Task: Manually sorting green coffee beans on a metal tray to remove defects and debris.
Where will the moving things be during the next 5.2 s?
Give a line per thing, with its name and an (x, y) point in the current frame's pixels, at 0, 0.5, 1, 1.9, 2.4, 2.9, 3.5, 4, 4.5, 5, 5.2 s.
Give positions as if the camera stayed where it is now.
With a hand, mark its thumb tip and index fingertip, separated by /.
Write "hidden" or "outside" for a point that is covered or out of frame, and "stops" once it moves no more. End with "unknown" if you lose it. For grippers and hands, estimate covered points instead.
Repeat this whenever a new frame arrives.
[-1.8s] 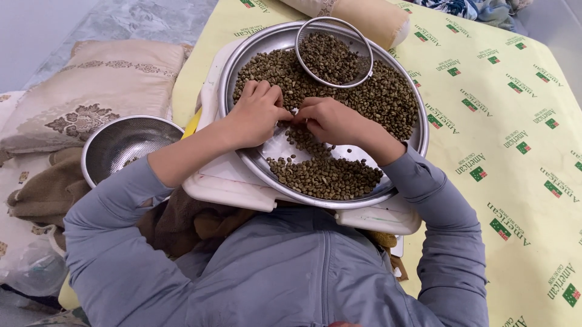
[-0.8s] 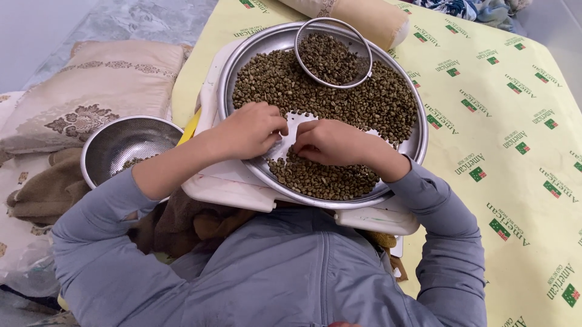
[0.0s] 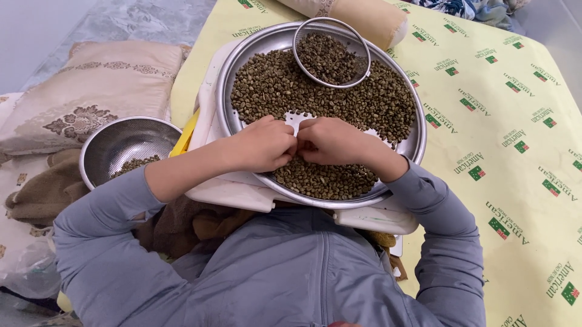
small bunch of green coffee beans: (298, 154) (309, 147) (309, 147) hidden hidden hidden hidden hidden hidden hidden hidden
small bunch of green coffee beans: hidden hidden hidden hidden hidden hidden (284, 108) (287, 116) (289, 122) stops
left hand: (288, 159)/(284, 156) (293, 94)/(290, 96) (303, 76)/(304, 82) (290, 122)/(295, 127) (266, 127)/(270, 127) (285, 154)/(289, 158) (268, 98)/(274, 95) (271, 109)/(273, 108) (278, 111)/(284, 120) (274, 120)/(282, 130) (273, 118)/(279, 125)
right hand: (307, 154)/(307, 150) (335, 88)/(331, 83) (331, 128)/(325, 128) (345, 135)/(343, 139) (315, 154)/(310, 157) (307, 151)/(302, 147) (303, 107)/(302, 106) (305, 110)/(303, 108) (301, 116)/(301, 113) (295, 120)/(295, 115) (300, 114)/(299, 110)

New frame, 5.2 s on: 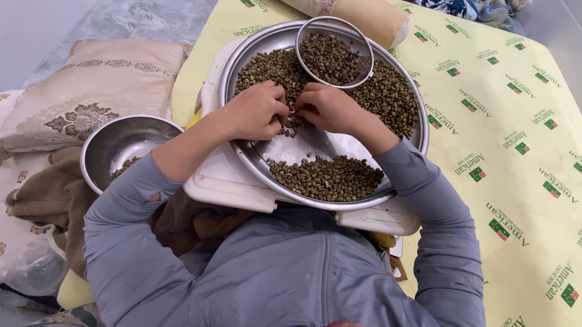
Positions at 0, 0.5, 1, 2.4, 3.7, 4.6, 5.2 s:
left hand: (275, 117)/(281, 125) (274, 115)/(281, 125) (274, 103)/(281, 115) (295, 97)/(298, 106) (290, 87)/(282, 108) (281, 132)/(283, 131) (285, 126)/(284, 128)
right hand: (302, 114)/(301, 110) (304, 121)/(301, 119) (299, 123)/(295, 120) (315, 108)/(312, 106) (299, 121)/(297, 117) (300, 134)/(298, 124) (299, 123)/(302, 122)

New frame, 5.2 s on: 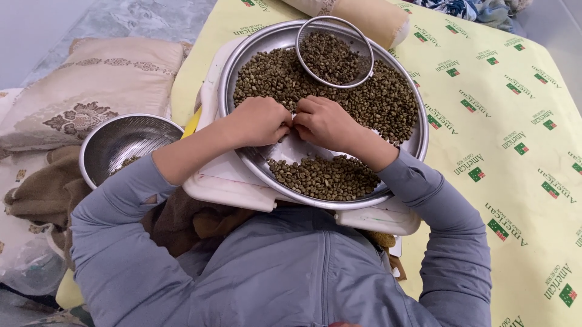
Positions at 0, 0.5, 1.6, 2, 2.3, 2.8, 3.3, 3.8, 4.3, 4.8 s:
left hand: (285, 127)/(284, 129) (286, 126)/(279, 124) (330, 58)/(335, 55) (295, 105)/(293, 104) (284, 114)/(281, 116) (284, 121)/(276, 122) (286, 122)/(279, 122) (275, 122)/(268, 122) (275, 123)/(268, 122) (277, 138)/(275, 136)
right hand: (299, 124)/(301, 123) (297, 128)/(297, 124) (306, 125)/(301, 120) (298, 124)/(301, 117) (291, 125)/(292, 122) (294, 127)/(293, 124) (298, 127)/(296, 123) (296, 131)/(291, 126) (288, 132)/(281, 128) (296, 130)/(293, 130)

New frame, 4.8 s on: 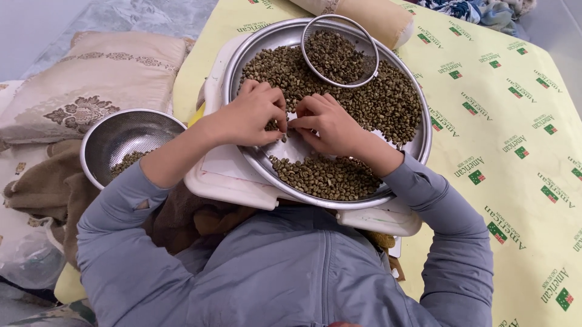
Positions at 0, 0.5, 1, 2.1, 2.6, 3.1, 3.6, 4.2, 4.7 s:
left hand: (280, 135)/(277, 133) (280, 120)/(276, 119) (278, 139)/(274, 138) (287, 123)/(278, 121) (288, 127)/(288, 124) (295, 126)/(293, 122) (300, 112)/(298, 107) (308, 51)/(314, 49) (301, 114)/(302, 115)
right hand: (299, 127)/(295, 127) (301, 129)/(298, 127) (301, 142)/(301, 141) (288, 123)/(298, 125) (342, 71)/(348, 55) (307, 118)/(311, 117) (336, 75)/(333, 72) (333, 123)/(324, 122) (327, 120)/(321, 121)

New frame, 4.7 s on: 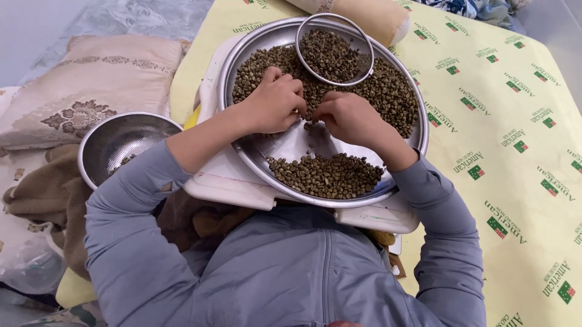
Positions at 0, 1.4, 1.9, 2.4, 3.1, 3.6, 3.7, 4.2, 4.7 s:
left hand: (298, 113)/(298, 115) (318, 54)/(311, 53) (300, 104)/(301, 102) (300, 127)/(298, 125) (314, 64)/(313, 62) (306, 111)/(302, 110) (307, 111)/(303, 109) (322, 66)/(317, 64) (325, 90)/(319, 90)
right hand: (324, 119)/(318, 120) (322, 116)/(317, 112) (324, 121)/(315, 118) (324, 116)/(318, 111) (315, 127)/(315, 122) (319, 120)/(322, 116) (319, 118)/(321, 111) (341, 94)/(332, 91) (332, 121)/(328, 119)

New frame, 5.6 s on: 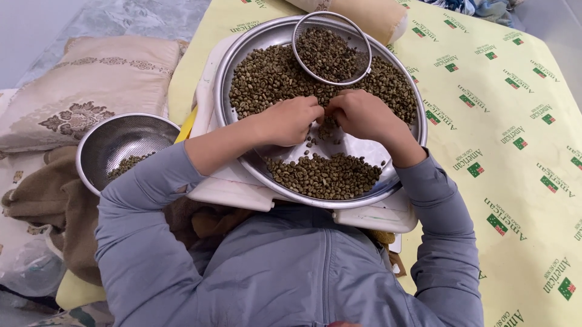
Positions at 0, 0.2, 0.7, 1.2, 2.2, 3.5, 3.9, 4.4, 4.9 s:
left hand: (304, 119)/(314, 123) (305, 129)/(315, 138) (307, 122)/(316, 134) (317, 113)/(320, 120) (313, 113)/(320, 119) (306, 113)/(311, 118) (308, 111)/(313, 118) (310, 112)/(321, 118) (316, 104)/(326, 111)
right hand: (338, 113)/(334, 115) (342, 114)/(335, 118) (345, 115)/(340, 120) (354, 132)/(345, 139) (348, 123)/(338, 125) (354, 126)/(351, 129) (350, 125)/(349, 130) (347, 121)/(339, 123) (351, 126)/(344, 128)

